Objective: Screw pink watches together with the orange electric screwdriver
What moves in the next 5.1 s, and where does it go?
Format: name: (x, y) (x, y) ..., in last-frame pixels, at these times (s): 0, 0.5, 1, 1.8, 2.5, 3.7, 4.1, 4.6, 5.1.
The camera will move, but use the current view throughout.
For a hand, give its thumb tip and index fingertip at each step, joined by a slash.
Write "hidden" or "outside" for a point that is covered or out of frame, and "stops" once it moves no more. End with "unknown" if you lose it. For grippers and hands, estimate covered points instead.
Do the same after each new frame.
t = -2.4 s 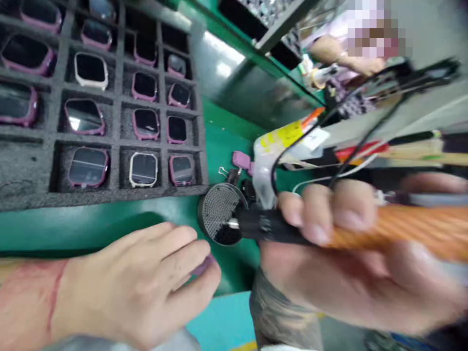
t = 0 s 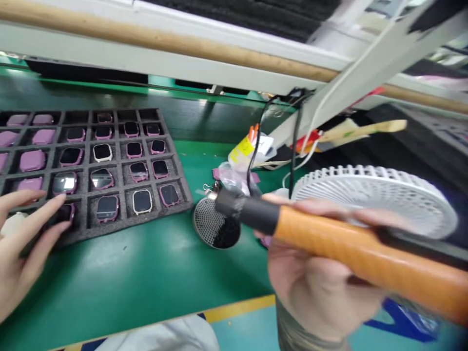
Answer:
orange electric screwdriver: (358, 252) (237, 343) (219, 334) (212, 334) (224, 317) (226, 333) (232, 333) (224, 338) (228, 336)
round perforated screw dish: (217, 223) (217, 223) (216, 232) (216, 232) (216, 237) (215, 238) (217, 234) (213, 232) (214, 232)
pink watch case: (120, 213) (58, 219) stops
right hand: (322, 260)/(335, 209) (214, 270)/(235, 237) (197, 236)/(216, 202) (233, 205)/(253, 182) (204, 248)/(221, 208) (200, 249)/(216, 209) (201, 253)/(217, 208) (193, 265)/(214, 222) (207, 270)/(212, 231)

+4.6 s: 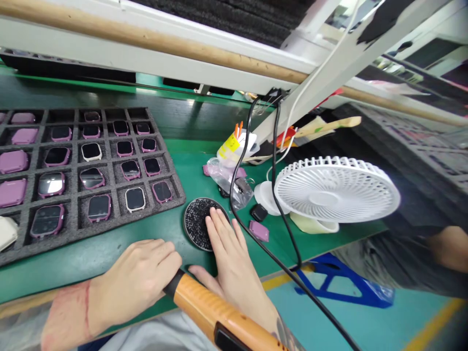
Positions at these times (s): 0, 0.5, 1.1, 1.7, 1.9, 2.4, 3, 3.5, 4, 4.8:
orange electric screwdriver: (219, 320) (222, 318) (220, 319) (217, 320) (219, 317) (219, 314) (219, 317) (229, 302) (233, 298) (235, 303)
round perforated screw dish: (205, 224) (206, 224) (208, 223) (204, 235) (206, 234) (208, 226) (206, 233) (210, 233) (202, 231) (205, 237)
left hand: (162, 259)/(174, 277) (159, 261)/(173, 281) (157, 260)/(174, 278) (159, 259)/(174, 280) (158, 259)/(174, 279) (158, 261)/(174, 279) (156, 262)/(174, 278) (155, 263)/(167, 266) (162, 262)/(168, 262) (156, 261)/(167, 262)
right hand: (187, 259)/(206, 216) (201, 261)/(204, 224) (199, 261)/(209, 221) (199, 256)/(210, 206) (201, 257)/(210, 206) (194, 254)/(213, 204) (201, 252)/(212, 208) (201, 244)/(221, 212) (195, 239)/(219, 207) (195, 240)/(217, 206)

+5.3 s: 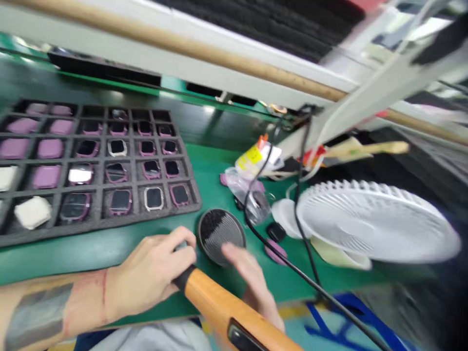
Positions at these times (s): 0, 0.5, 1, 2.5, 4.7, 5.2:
orange electric screwdriver: (230, 320) (267, 271) (327, 192) (263, 194) hidden hidden
left hand: (175, 264)/(187, 270) (95, 176)/(98, 178) (48, 194)/(41, 189) (141, 215)/(155, 210) (65, 134)/(62, 121) (70, 133)/(77, 127)

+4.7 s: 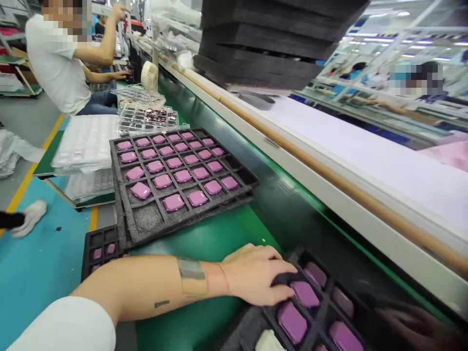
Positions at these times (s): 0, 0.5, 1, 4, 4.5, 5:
pink watch case: (345, 336) (345, 336) (345, 336) (345, 336) (345, 336) (334, 311)
left hand: (297, 302)/(298, 275) (300, 301)/(302, 288) (303, 311)/(306, 290) (251, 268)/(243, 247) (254, 274)/(250, 251) (394, 330)/(376, 294)

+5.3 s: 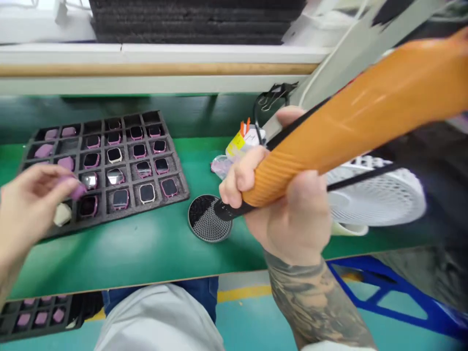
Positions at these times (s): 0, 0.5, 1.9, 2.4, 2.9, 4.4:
orange electric screwdriver: (336, 132) (293, 144) (251, 152) (262, 164) (249, 159) (301, 207)
pink watch case: (73, 187) (174, 245) (173, 244) (173, 244) (173, 244) (187, 240)
left hand: (85, 177)/(78, 176) (192, 250)/(197, 231) (191, 305)/(184, 298) unknown
right hand: (299, 159)/(281, 113) (315, 152)/(259, 147) (243, 182)/(245, 159) (244, 176)/(244, 167) (241, 179)/(232, 175) (214, 193)/(218, 183)

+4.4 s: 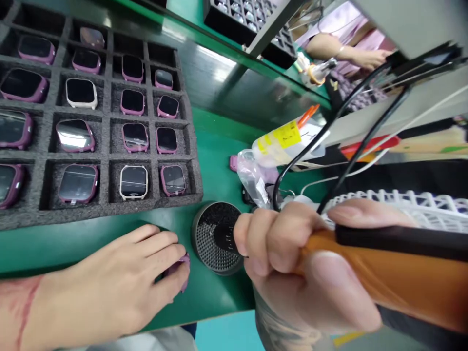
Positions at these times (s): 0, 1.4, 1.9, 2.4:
orange electric screwdriver: (388, 268) hidden hidden (337, 269)
left hand: (184, 280)/(183, 273) (183, 281)/(173, 281) (183, 281)/(165, 291) (175, 307)/(170, 300)

